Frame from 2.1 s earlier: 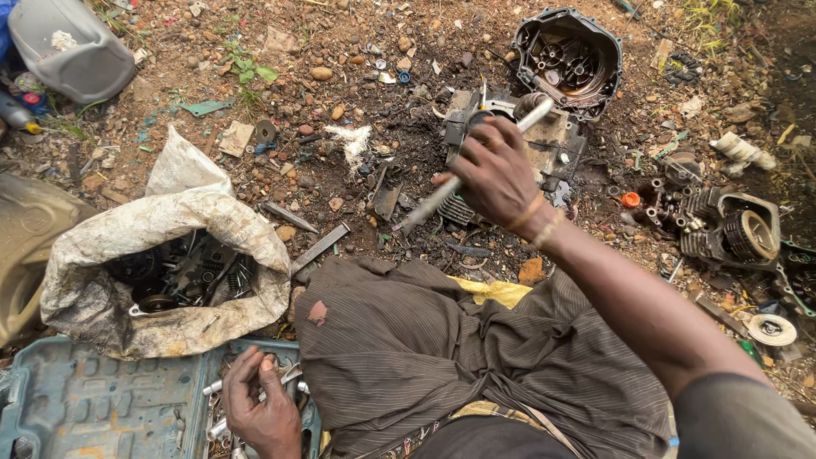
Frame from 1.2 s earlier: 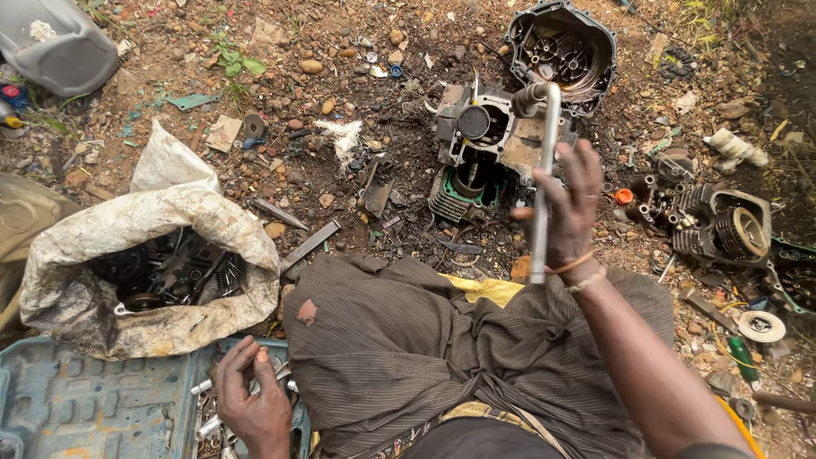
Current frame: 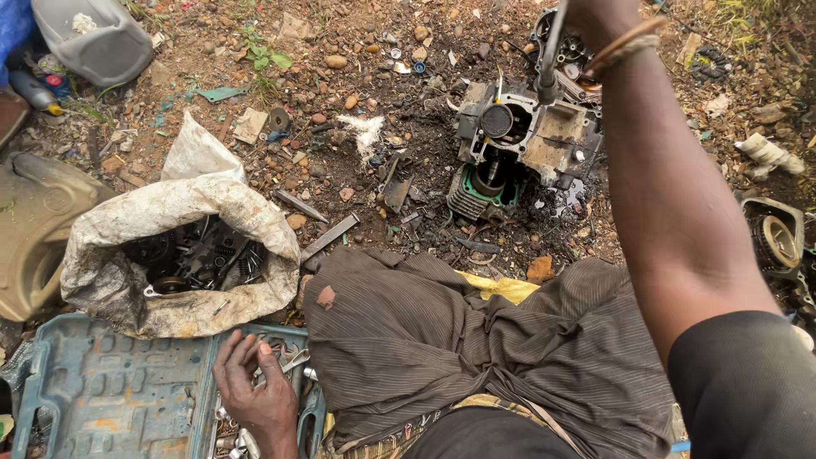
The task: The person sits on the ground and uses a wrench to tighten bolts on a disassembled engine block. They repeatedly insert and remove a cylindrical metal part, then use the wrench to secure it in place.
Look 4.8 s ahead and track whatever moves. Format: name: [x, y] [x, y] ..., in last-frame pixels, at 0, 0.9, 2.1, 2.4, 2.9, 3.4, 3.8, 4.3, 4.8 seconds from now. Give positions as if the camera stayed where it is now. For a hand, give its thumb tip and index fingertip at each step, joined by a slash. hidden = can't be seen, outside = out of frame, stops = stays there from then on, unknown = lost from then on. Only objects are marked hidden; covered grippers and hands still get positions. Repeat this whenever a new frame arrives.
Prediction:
L-shaped steel socket wrench: hidden [681, 41] [740, 411] [694, 426] [694, 426] [694, 426] [694, 426] [694, 426] hidden
cylindrical metal socket tool: hidden [550, 93] [510, 111] [509, 105] [268, 311] hidden hidden hidden hidden
left hand: [264, 347]/[252, 338] [299, 325]/[291, 317] [525, 124]/[516, 100] [519, 110]/[507, 94] [283, 304]/[262, 299] [288, 361]/[269, 351] [302, 361]/[256, 358] stops

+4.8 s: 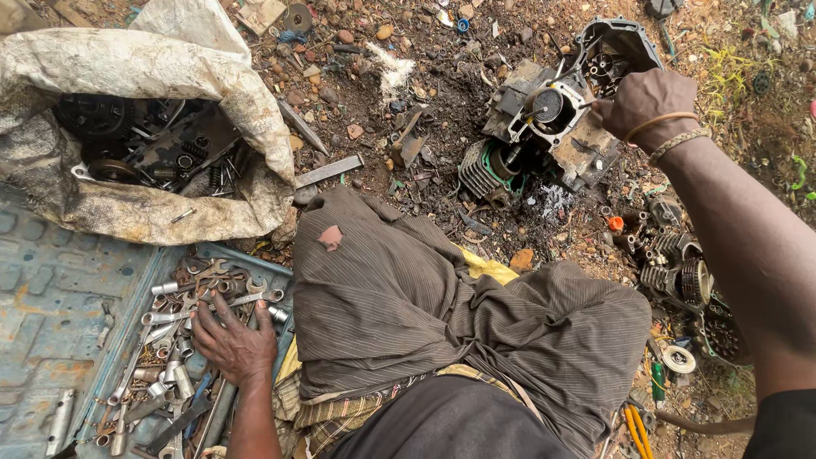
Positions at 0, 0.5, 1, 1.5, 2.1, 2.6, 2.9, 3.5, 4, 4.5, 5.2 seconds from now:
long thin dark stud bolt: [588, 106] [594, 103] [592, 102] [596, 102] [595, 101] [595, 102] [595, 102] [595, 101] [550, 45] hidden hidden
left hand: [260, 297]/[209, 286] [261, 298]/[211, 287] [262, 298]/[210, 287] [261, 296]/[210, 284] [261, 296]/[210, 285] [261, 296]/[209, 284] [261, 296]/[209, 285] [261, 294]/[210, 284] [263, 292]/[209, 281] [253, 284]/[214, 275] [156, 202]/[161, 203]
right hand: [604, 97]/[641, 116] [606, 90]/[637, 110] [606, 91]/[639, 112] [609, 89]/[639, 105] [611, 89]/[637, 107] [609, 87]/[638, 110] [611, 87]/[639, 108] [615, 97]/[638, 115] [587, 26]/[596, 49] [432, 169]/[430, 156] [565, 254]/[555, 251]

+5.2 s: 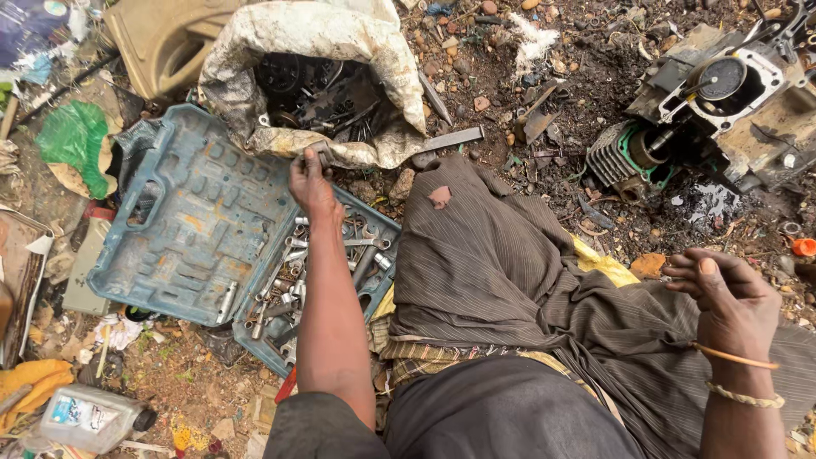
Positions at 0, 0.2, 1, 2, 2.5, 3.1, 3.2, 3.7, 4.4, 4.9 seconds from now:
cylindrical metal socket tool: [314, 157] [313, 177] [720, 13] [709, 43] [711, 52] [723, 43] [726, 42] [703, 45] [716, 31] [710, 32]
left hand: [309, 148]/[312, 151] [316, 163]/[314, 163] [725, 39]/outside [708, 69]/[728, 21] [702, 85]/[744, 23] [753, 53]/[715, 33] [754, 53]/[713, 33] [719, 64]/[748, 9] [716, 52]/[718, 6] [695, 54]/[713, 19]
right hand: [706, 261]/[694, 256] [696, 259]/[685, 250] [751, 115]/[751, 101] [725, 51]/[739, 28] [719, 62]/[710, 67] [759, 72]/[745, 62] [771, 54]/[749, 42] [737, 37]/[736, 30] [729, 34]/[728, 28] [738, 34]/[732, 31]

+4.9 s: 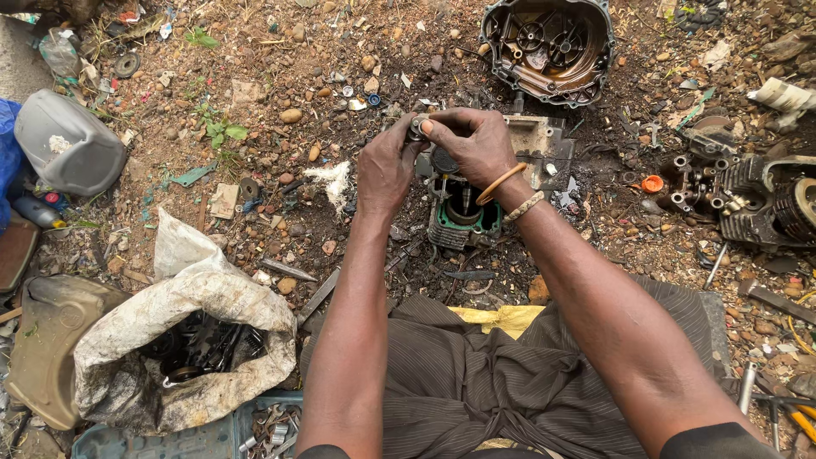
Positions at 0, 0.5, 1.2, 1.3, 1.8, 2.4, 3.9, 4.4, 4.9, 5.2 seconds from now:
L-shaped steel socket wrench: [746, 389] [746, 389] [746, 389] [746, 389] [746, 389] [746, 389] [731, 431] outside [629, 264] [451, 182]
cylindrical metal socket tool: [418, 129] [419, 132] [425, 136] [427, 138] [427, 136] [427, 128] [382, 109] [392, 112] [433, 113] [443, 113]
left hand: [426, 142]/[417, 115] [434, 146]/[422, 124] [441, 152]/[416, 123] [441, 158]/[420, 116] [446, 143]/[429, 118] [448, 141]/[436, 108] [399, 93]/[391, 97] [414, 103]/[391, 100] [450, 102]/[426, 106] [464, 106]/[434, 105]
right hand: [429, 129]/[431, 121] [430, 125]/[429, 120] [441, 127]/[438, 134] [441, 126]/[437, 134] [451, 128]/[445, 135] [446, 94]/[437, 125] outside outside [644, 290]/[616, 281] [501, 194]/[486, 198]

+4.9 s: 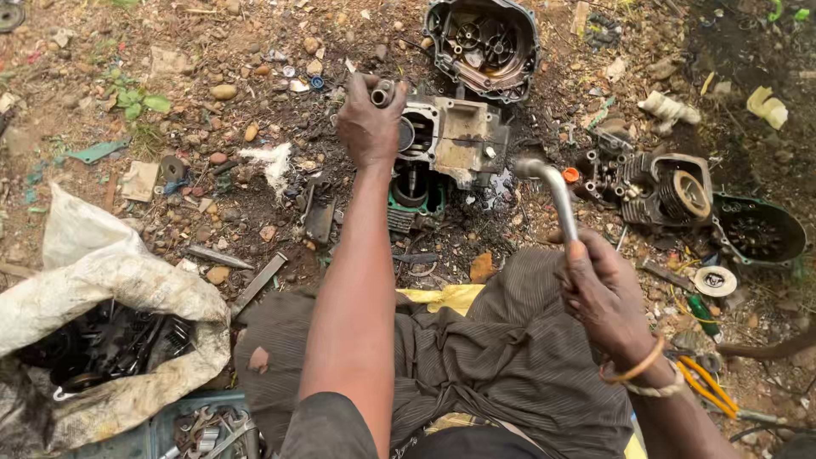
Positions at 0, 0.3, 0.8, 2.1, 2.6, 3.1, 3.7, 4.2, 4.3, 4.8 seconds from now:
L-shaped steel socket wrench: [565, 219] [426, 131] [380, 129] hidden [402, 174] [355, 73] [669, 300] [625, 338] [619, 334] [660, 359]
cylindrical metal socket tool: [381, 94] [392, 94] [387, 94] hidden [377, 100] [399, 96] [354, 99] stops
left hand: [398, 85]/[374, 87] [412, 89]/[383, 85] [411, 78]/[390, 83] [298, 302]/[289, 284] [245, 391]/[237, 382] [228, 423]/[222, 412] [376, 117]/[372, 103] [360, 106]/[345, 117] [364, 103]/[346, 120] [355, 108]/[340, 115]
right hand: [573, 249]/[550, 245] [453, 161]/[438, 168] [422, 143]/[422, 132] unknown

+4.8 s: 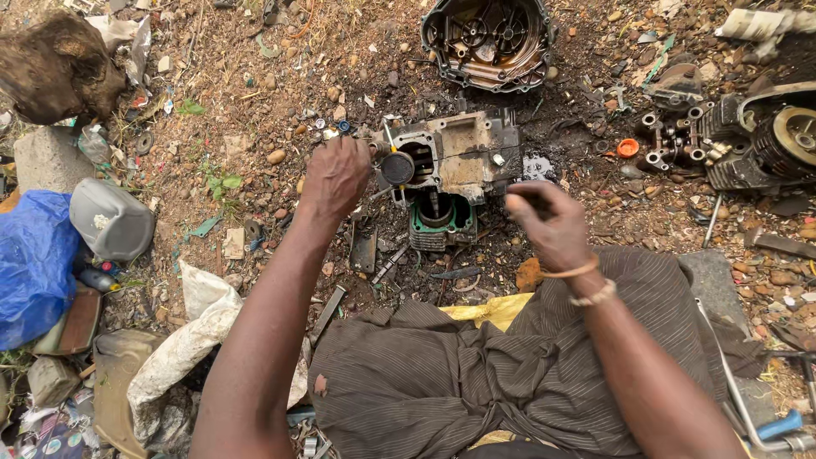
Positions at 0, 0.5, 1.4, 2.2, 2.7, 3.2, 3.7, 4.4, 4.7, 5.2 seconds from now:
cylindrical metal socket tool: [362, 140] [367, 149] [361, 140] hidden hidden hidden hidden hidden hidden [510, 202]
left hand: [362, 151]/[351, 161] [369, 156]/[347, 168] [359, 157]/[342, 165] [368, 156]/[342, 168] [366, 153]/[337, 173] [370, 150]/[351, 164] [387, 133]/[368, 147] [380, 152]/[368, 161] [372, 152]/[356, 151] [369, 157]/[361, 157]
right hand: [521, 207]/[524, 202] [471, 262]/[484, 257] [472, 276]/[489, 271] [472, 280]/[487, 274] [475, 283]/[489, 275] [509, 290]/[527, 280] [505, 264]/[514, 227] [395, 163]/[379, 143] [375, 169]/[368, 156] [499, 202]/[496, 191]

